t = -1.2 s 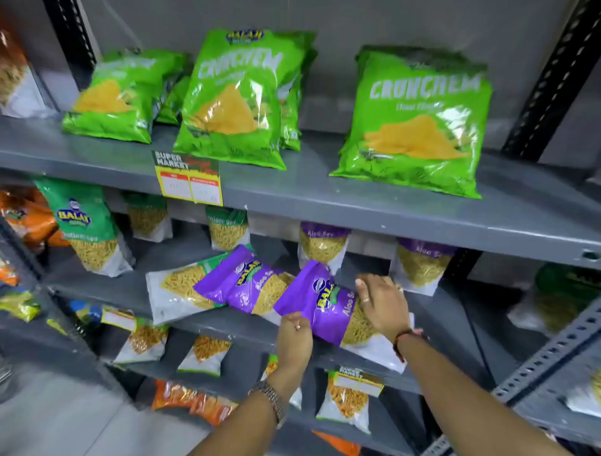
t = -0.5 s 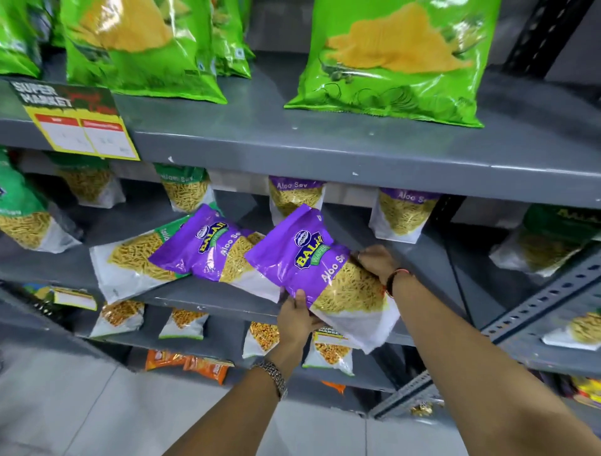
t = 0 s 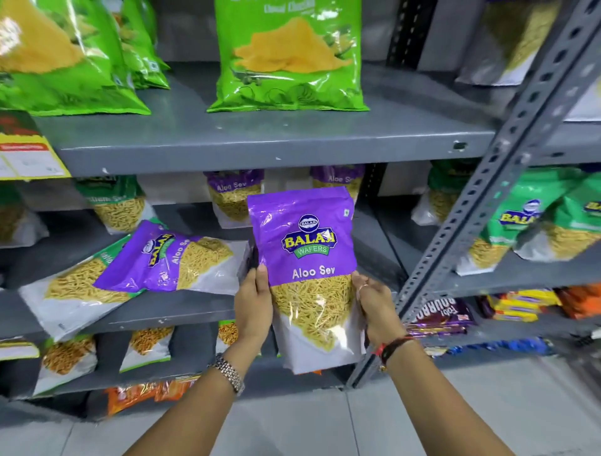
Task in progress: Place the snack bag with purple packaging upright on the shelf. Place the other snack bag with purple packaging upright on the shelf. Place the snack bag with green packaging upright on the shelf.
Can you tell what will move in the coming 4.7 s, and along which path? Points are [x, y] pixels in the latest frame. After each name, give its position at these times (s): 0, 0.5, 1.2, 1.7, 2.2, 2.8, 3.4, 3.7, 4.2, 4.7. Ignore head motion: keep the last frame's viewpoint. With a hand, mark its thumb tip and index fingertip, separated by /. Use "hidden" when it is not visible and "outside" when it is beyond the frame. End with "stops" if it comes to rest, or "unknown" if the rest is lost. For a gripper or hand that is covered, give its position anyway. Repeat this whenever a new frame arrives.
purple Aloo Sev snack bag: [310, 279] [316, 286] [323, 223] stops
purple Aloo Sev snack bag: [177, 261] [177, 261] [177, 261] [177, 261] [183, 262] [195, 272] [192, 262] [202, 235] stops
green Ratlami Sev snack bag: [80, 284] [80, 284] [80, 284] [80, 284] [80, 284] [80, 284] [80, 284] [80, 284] [93, 270] [109, 274]
left hand: [261, 264]/[272, 274] [267, 269]/[278, 278] [283, 213]/[286, 225] [174, 277]/[192, 280] [166, 283]/[185, 294] [149, 260]/[167, 266] [152, 252]/[160, 261] [159, 226]/[166, 240] [123, 242]/[127, 238] [90, 260]/[80, 277]
right hand: [349, 275]/[340, 282] [360, 281]/[348, 286] [355, 221]/[350, 222] [273, 256]/[269, 261] [212, 233]/[224, 236] [249, 296]/[238, 306] [249, 279]/[240, 292] [252, 245]/[242, 248] [244, 297]/[234, 295] [131, 289]/[128, 290]

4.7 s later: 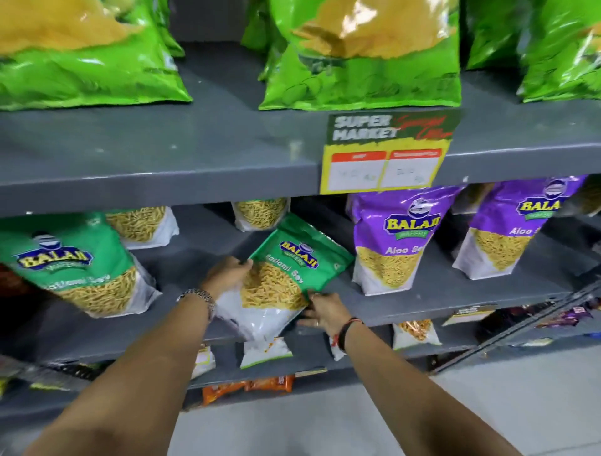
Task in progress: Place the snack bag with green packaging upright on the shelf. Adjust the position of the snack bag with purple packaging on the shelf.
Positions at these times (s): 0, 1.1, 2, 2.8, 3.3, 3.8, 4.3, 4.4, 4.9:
purple Aloo Sev snack bag: [515, 228] [515, 228] [515, 228] [515, 228] [515, 228] [515, 228] [515, 228] [515, 228] [525, 220]
purple Aloo Sev snack bag: [396, 241] [396, 241] [396, 241] [396, 241] [401, 235] [416, 229] stops
green Ratlami Sev snack bag: [282, 277] [277, 278] [280, 245] [263, 242] stops
left hand: [253, 262]/[246, 280] [234, 288]/[246, 295] [245, 275]/[254, 272] [279, 299]/[284, 298] [364, 276]/[377, 274] [381, 264]/[397, 261] [430, 277]/[439, 278] [446, 267]/[451, 266] [488, 254]/[506, 261]
right hand: [305, 293]/[300, 294] [324, 275]/[326, 278] [316, 284]/[305, 286] [403, 302]/[398, 294] [416, 274]/[410, 256] [428, 265]/[421, 250] [533, 281]/[526, 265] [535, 262]/[532, 252] [535, 251]/[522, 240]

